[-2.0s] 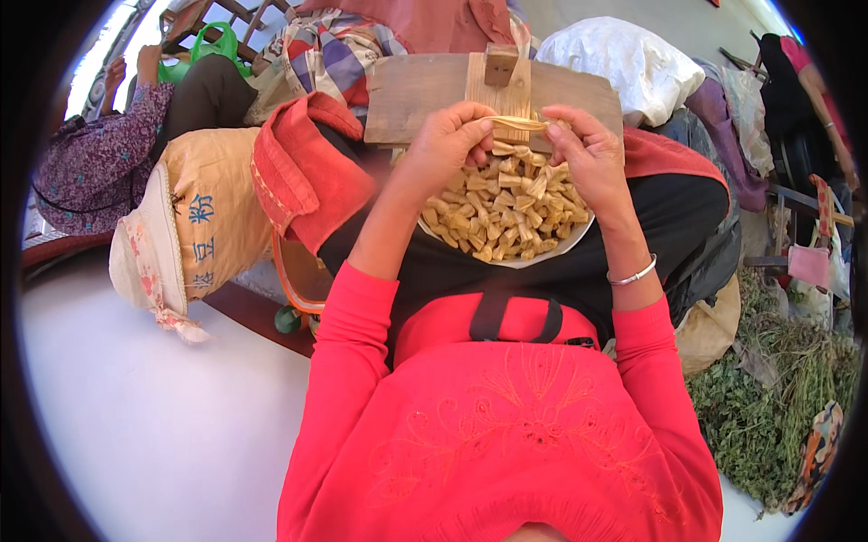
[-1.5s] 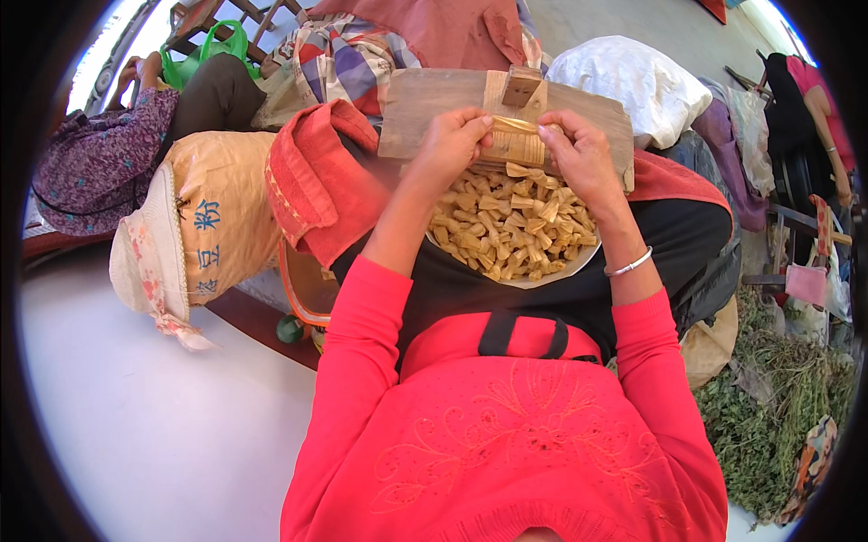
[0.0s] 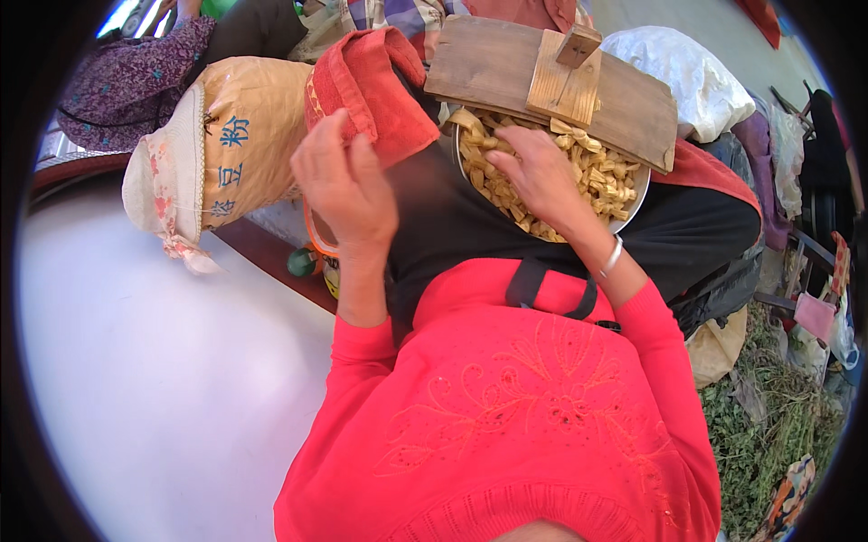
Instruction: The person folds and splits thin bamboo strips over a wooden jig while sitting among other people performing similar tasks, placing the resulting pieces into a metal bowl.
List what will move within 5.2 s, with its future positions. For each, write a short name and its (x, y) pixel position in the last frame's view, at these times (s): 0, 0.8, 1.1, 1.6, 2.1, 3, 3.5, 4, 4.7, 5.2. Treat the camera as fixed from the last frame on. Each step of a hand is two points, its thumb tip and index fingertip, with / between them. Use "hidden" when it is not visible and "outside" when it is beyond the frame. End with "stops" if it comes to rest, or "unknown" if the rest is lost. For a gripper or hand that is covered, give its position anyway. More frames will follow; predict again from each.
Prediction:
long pale yellow strip: hidden (629, 225) (560, 223) (579, 229) (582, 225) (590, 143) (593, 165) (600, 177) (597, 187) (587, 176)
left hand: (363, 136)/(344, 114) (536, 209)/(549, 155) (524, 200)/(544, 208) (572, 190)/(586, 193) (571, 201)/(568, 204) (577, 155)/(593, 152) (582, 181)/(586, 175) (588, 192)/(586, 194) (589, 195)/(606, 164) (573, 166)/(577, 176)
right hand: (495, 156)/(504, 142) (642, 268)/(642, 236) (571, 271)/(573, 243) (577, 256)/(595, 206) (623, 210)/(626, 216) (591, 147)/(576, 130) (604, 170)/(606, 168) (602, 176)/(599, 169) (592, 179)/(578, 175) (604, 162)/(604, 158)

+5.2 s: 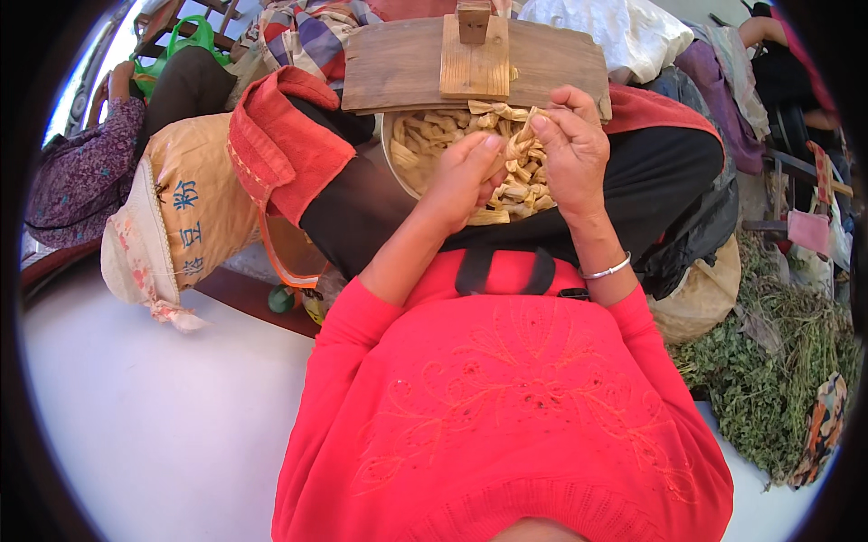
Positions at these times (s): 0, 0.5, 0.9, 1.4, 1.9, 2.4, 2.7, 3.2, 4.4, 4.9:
long pale yellow strip: (515, 146) (404, 169) (492, 99) (471, 69) (487, 150) (487, 128) (490, 111) (519, 167) (499, 170) (488, 91)
left hand: (498, 142)/(506, 150) (506, 149)/(503, 141) (469, 99)/(471, 98) (448, 62)/(447, 65) (486, 132)/(493, 126) (471, 128)/(494, 114) (487, 137)/(493, 131) (512, 182)/(516, 143) (475, 162)/(466, 183) (468, 91)/(478, 94)
right hand: (528, 128)/(528, 124) (517, 128)/(509, 127) (528, 92)/(523, 92) (501, 67)/(503, 66) (481, 103)/(496, 107) (492, 131)/(468, 116) (498, 119)/(508, 120) (513, 161)/(496, 159) (545, 161)/(560, 162) (513, 79)/(507, 82)

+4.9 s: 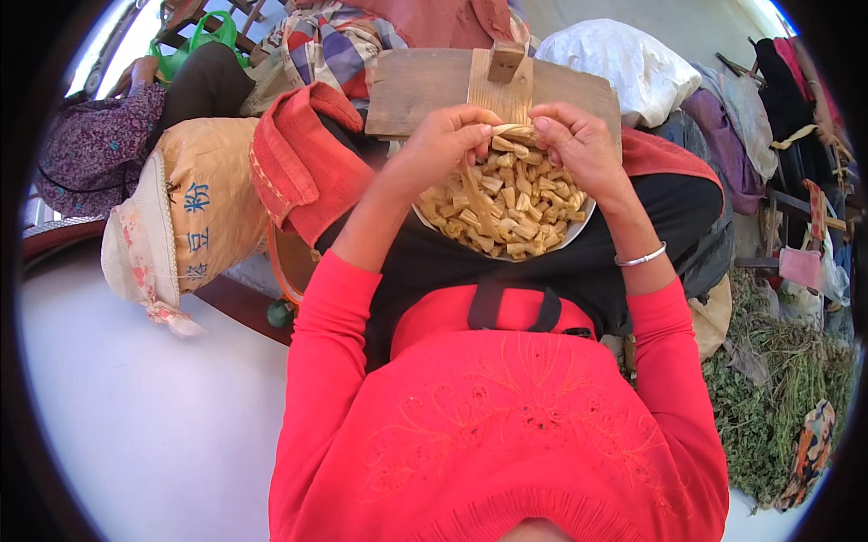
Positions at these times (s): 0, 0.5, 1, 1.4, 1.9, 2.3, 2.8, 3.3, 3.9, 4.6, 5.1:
long pale yellow strip: (510, 131) (476, 171) (555, 188) (670, 340) (565, 156) (536, 208) (549, 176) (526, 186) (531, 169) (491, 103) (537, 170)
left hand: (492, 129)/(500, 133) (472, 103)/(466, 102) (545, 183)/(548, 207) (682, 271)/(636, 255) (567, 184)/(574, 163) (521, 210)/(526, 201) (547, 189)/(546, 165) (502, 200)/(502, 200) (517, 167)/(513, 164) (471, 94)/(471, 93) (528, 164)/(531, 175)
right hand: (535, 122)/(528, 123) (525, 111)/(527, 110) (561, 138)/(567, 147) (640, 310)/(629, 303) (568, 153)/(563, 126) (528, 202)/(526, 208) (547, 185)/(540, 183) (565, 167)/(558, 152) (551, 163)/(544, 163) (518, 104)/(519, 100) (530, 133)/(540, 141)

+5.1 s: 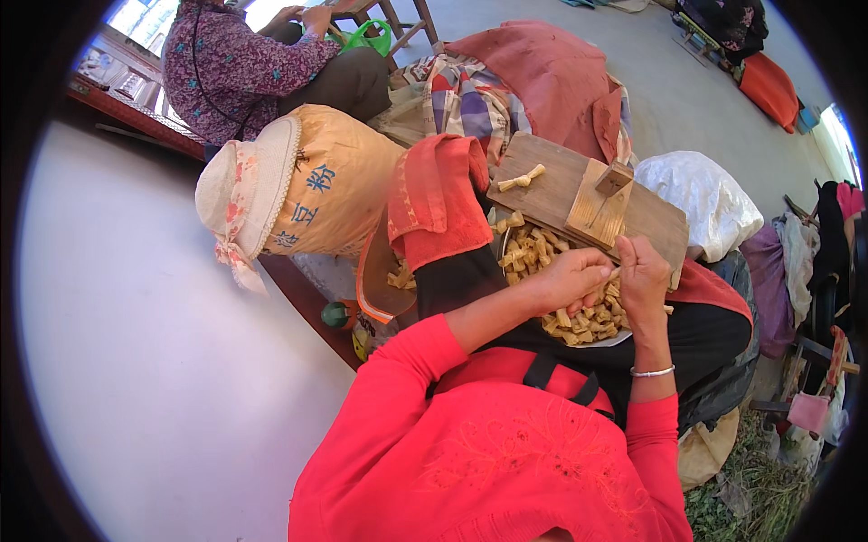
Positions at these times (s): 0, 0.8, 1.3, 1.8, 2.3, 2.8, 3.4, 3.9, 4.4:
long pale yellow strip: (613, 275) (609, 287) (609, 295) (613, 280) (606, 267) (598, 207) (596, 270) (688, 374) (618, 296)
left hand: (608, 268)/(607, 277) (597, 305)/(605, 290) (606, 305)/(620, 278) (596, 282)/(595, 288) (596, 266)/(594, 261) (580, 195)/(582, 201) (606, 275)/(605, 280) (644, 359)/(659, 343) (597, 302)/(614, 285)
right hand: (617, 243)/(622, 252) (610, 285)/(616, 290) (604, 292)/(594, 290) (630, 268)/(630, 262) (616, 270)/(607, 262) (618, 216)/(616, 214) (613, 253)/(618, 260) (657, 384)/(646, 352) (610, 292)/(602, 299)

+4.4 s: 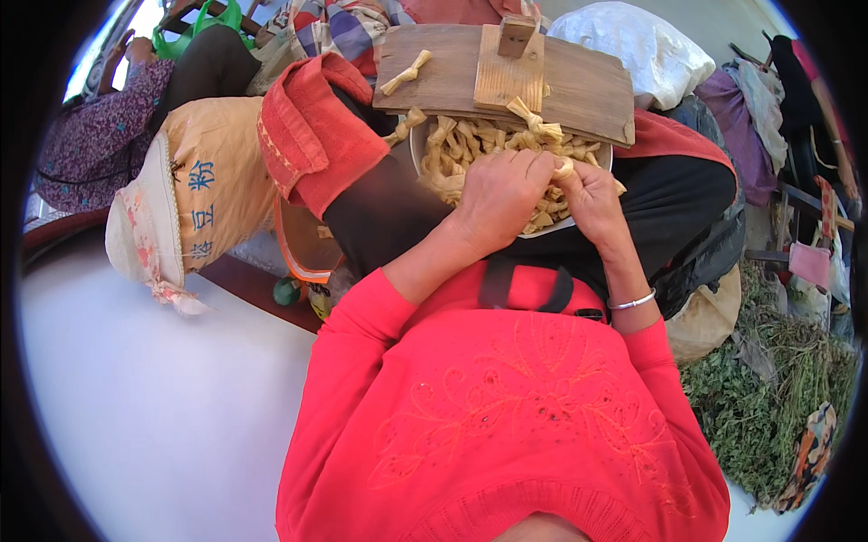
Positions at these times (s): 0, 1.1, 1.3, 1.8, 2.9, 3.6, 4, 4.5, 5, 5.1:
long pale yellow strip: (563, 168) (530, 140) (549, 127) (550, 143) (509, 75) hidden hidden hidden hidden hidden
knotted pale yellow piece: (407, 73) (407, 73) (407, 73) (407, 73) (407, 73) (405, 74) (428, 116) hidden hidden hidden
left hand: (538, 182)/(552, 156) (515, 156)/(508, 151) (523, 145)/(521, 135) (548, 163)/(538, 164) (486, 69)/(484, 73) (423, 67)/(405, 63) (422, 131)/(416, 127) (475, 187)/(477, 182) (475, 195)/(479, 183) (468, 196)/(470, 184)
right hand: (551, 166)/(545, 176) (596, 100)/(598, 80) (576, 117)/(583, 100) (567, 140)/(554, 120) (535, 76)/(531, 73) (586, 161)/(603, 135) (565, 176)/(575, 148) (535, 182)/(536, 162) (406, 136)/(402, 128) (419, 138)/(416, 130)

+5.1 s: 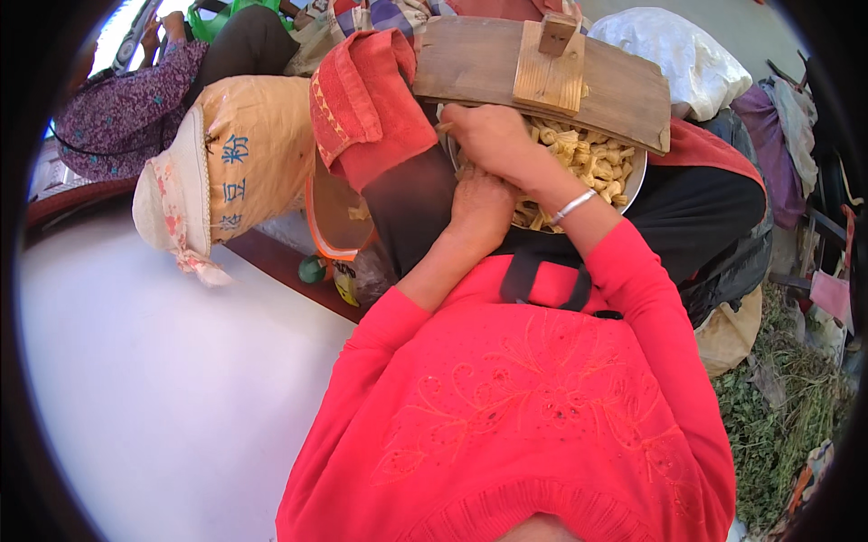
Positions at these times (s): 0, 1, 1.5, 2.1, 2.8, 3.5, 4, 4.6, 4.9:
long pale yellow strip: hidden (658, 162) (616, 116) (604, 152) (566, 155) (580, 143) (574, 109) (504, 71) (550, 88)
left hand: (503, 189)/(507, 177) (683, 97)/(667, 89) (612, 139)/(622, 121) (598, 161)/(601, 138) (547, 161)/(547, 159) (558, 137)/(555, 137) (557, 101)/(555, 108) (509, 63)/(504, 64) (565, 101)/(568, 113)
right hand: (459, 127)/(457, 118) (666, 121)/(644, 120) (614, 111)/(607, 98) (601, 148)/(585, 138) (605, 141)/(605, 124) (607, 154)/(612, 154) (594, 104)/(589, 106) (584, 89)/(584, 84) (574, 92)/(584, 98)

